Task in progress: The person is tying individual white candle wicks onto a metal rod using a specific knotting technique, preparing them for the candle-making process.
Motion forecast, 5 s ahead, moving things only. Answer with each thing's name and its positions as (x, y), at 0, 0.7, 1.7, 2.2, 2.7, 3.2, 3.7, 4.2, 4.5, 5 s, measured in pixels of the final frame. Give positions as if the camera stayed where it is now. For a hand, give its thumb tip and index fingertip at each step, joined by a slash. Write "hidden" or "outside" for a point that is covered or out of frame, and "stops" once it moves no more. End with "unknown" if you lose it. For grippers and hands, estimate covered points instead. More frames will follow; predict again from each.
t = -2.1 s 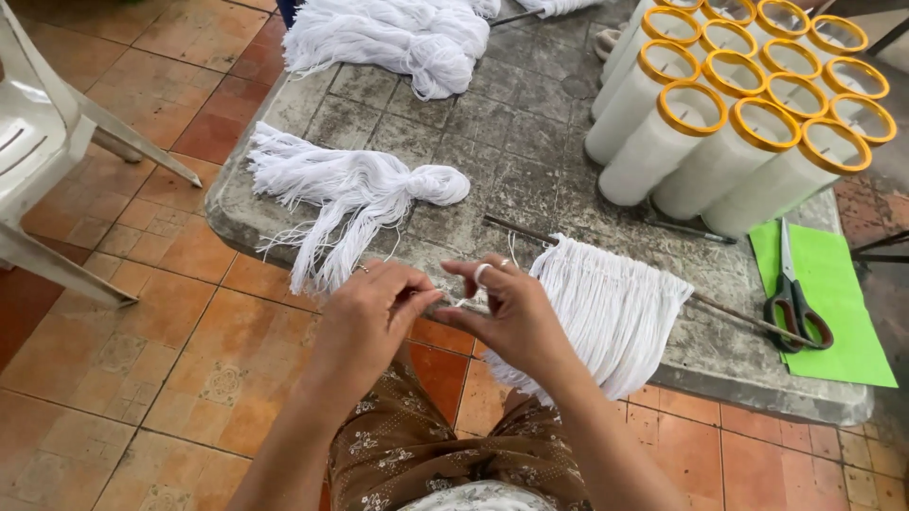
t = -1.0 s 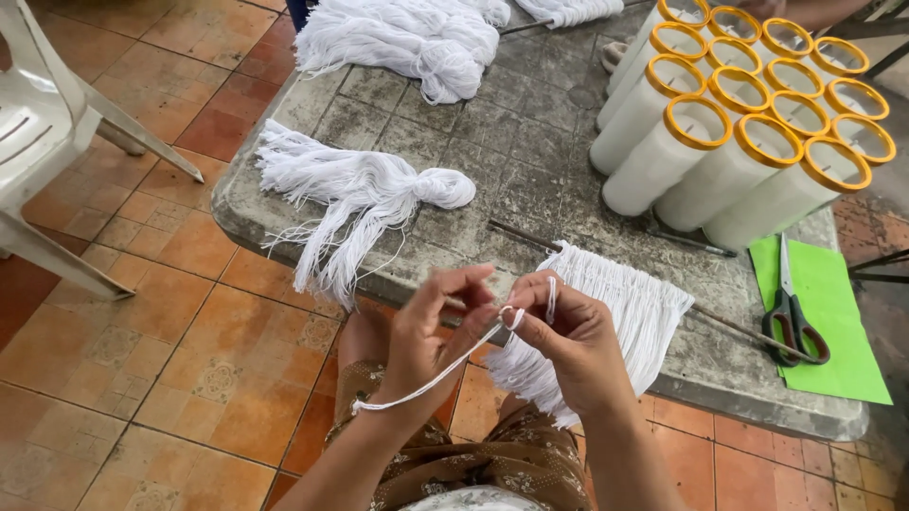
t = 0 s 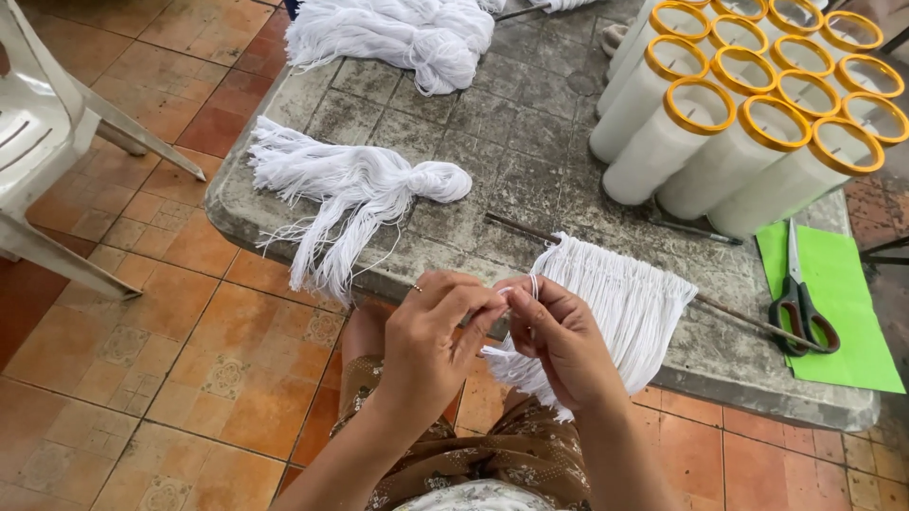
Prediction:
white wick string: (506, 292) (487, 300) (489, 298) (507, 293) (530, 289) (527, 289) (522, 295) (501, 308) (512, 302) (508, 293)
left hand: (501, 310)/(498, 301) (460, 279)/(456, 274) (477, 295)/(471, 295) (520, 315)/(501, 309) (503, 301)/(495, 304) (506, 306)/(499, 307) (510, 310)/(511, 297) (491, 310)/(481, 296) (502, 317)/(519, 304) (419, 227)/(420, 177)
right hand: (515, 295)/(507, 308) (509, 308)/(506, 315) (501, 316)/(496, 319) (547, 277)/(515, 269) (573, 273)/(524, 242) (566, 276)/(514, 257) (534, 290)/(503, 304) (494, 322)/(479, 337) (525, 274)/(500, 273) (593, 244)/(598, 271)

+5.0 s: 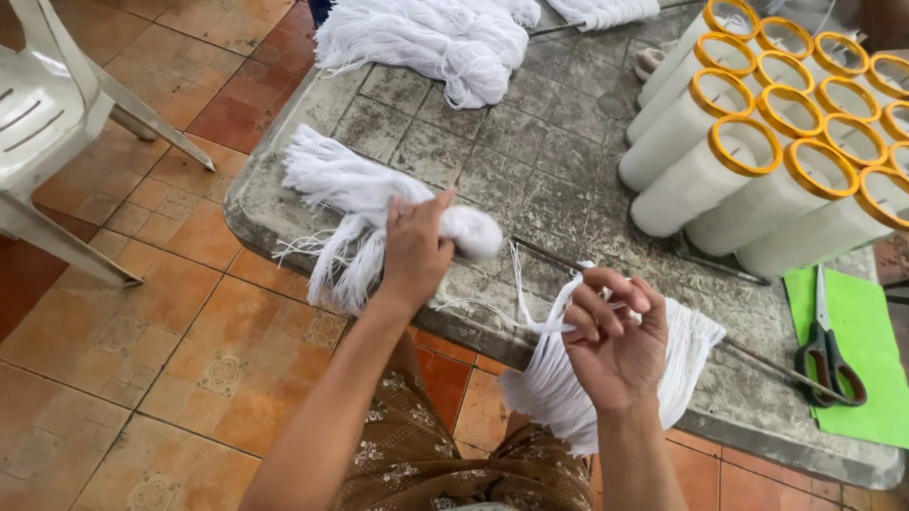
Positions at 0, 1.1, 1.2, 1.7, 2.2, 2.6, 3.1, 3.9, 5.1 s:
white wick string: (544, 324) (501, 310) (501, 311) (501, 269) (501, 276) (562, 374) (634, 293) (508, 293) (526, 311)
white wick string: hidden hidden hidden hidden (466, 267) (468, 305) (558, 309) (484, 295) (502, 327)
left hand: (448, 242)/(454, 191) (433, 259)/(438, 265) (431, 259)/(437, 265) (432, 259)/(435, 266) (432, 255)/(438, 264) (428, 238)/(433, 231) (527, 311)/(554, 302) (480, 282)/(485, 272) (512, 346)/(510, 358)
right hand: (639, 281)/(643, 310) (542, 251)/(520, 265) (490, 266)/(485, 257) (473, 266)/(475, 261) (473, 274)/(469, 273) (512, 388)/(506, 389) (576, 298)/(585, 283) (487, 309)/(492, 307) (510, 318)/(505, 326)

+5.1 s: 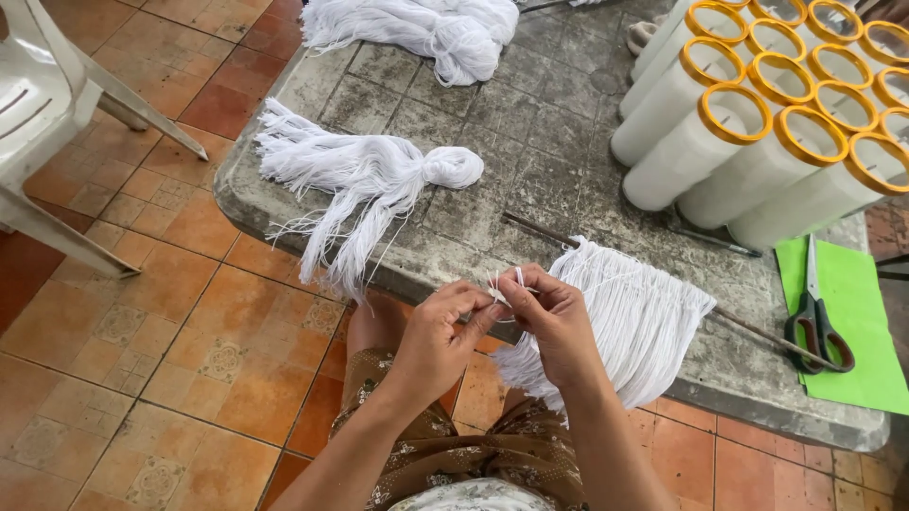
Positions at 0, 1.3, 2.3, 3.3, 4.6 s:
white wick string: (520, 277) (666, 258) (595, 276) (607, 309) (571, 316)
white wick string: (496, 292) (512, 254) (504, 278) (546, 317) (511, 309)
left hand: (506, 309)/(504, 321) (413, 259)/(413, 262) (478, 304)/(481, 303) (555, 359)/(539, 345) (496, 294)/(496, 291)
right hand: (504, 283)/(500, 293) (647, 246)/(649, 257) (519, 272)/(521, 267) (544, 306)/(544, 305) (529, 318)/(528, 320)

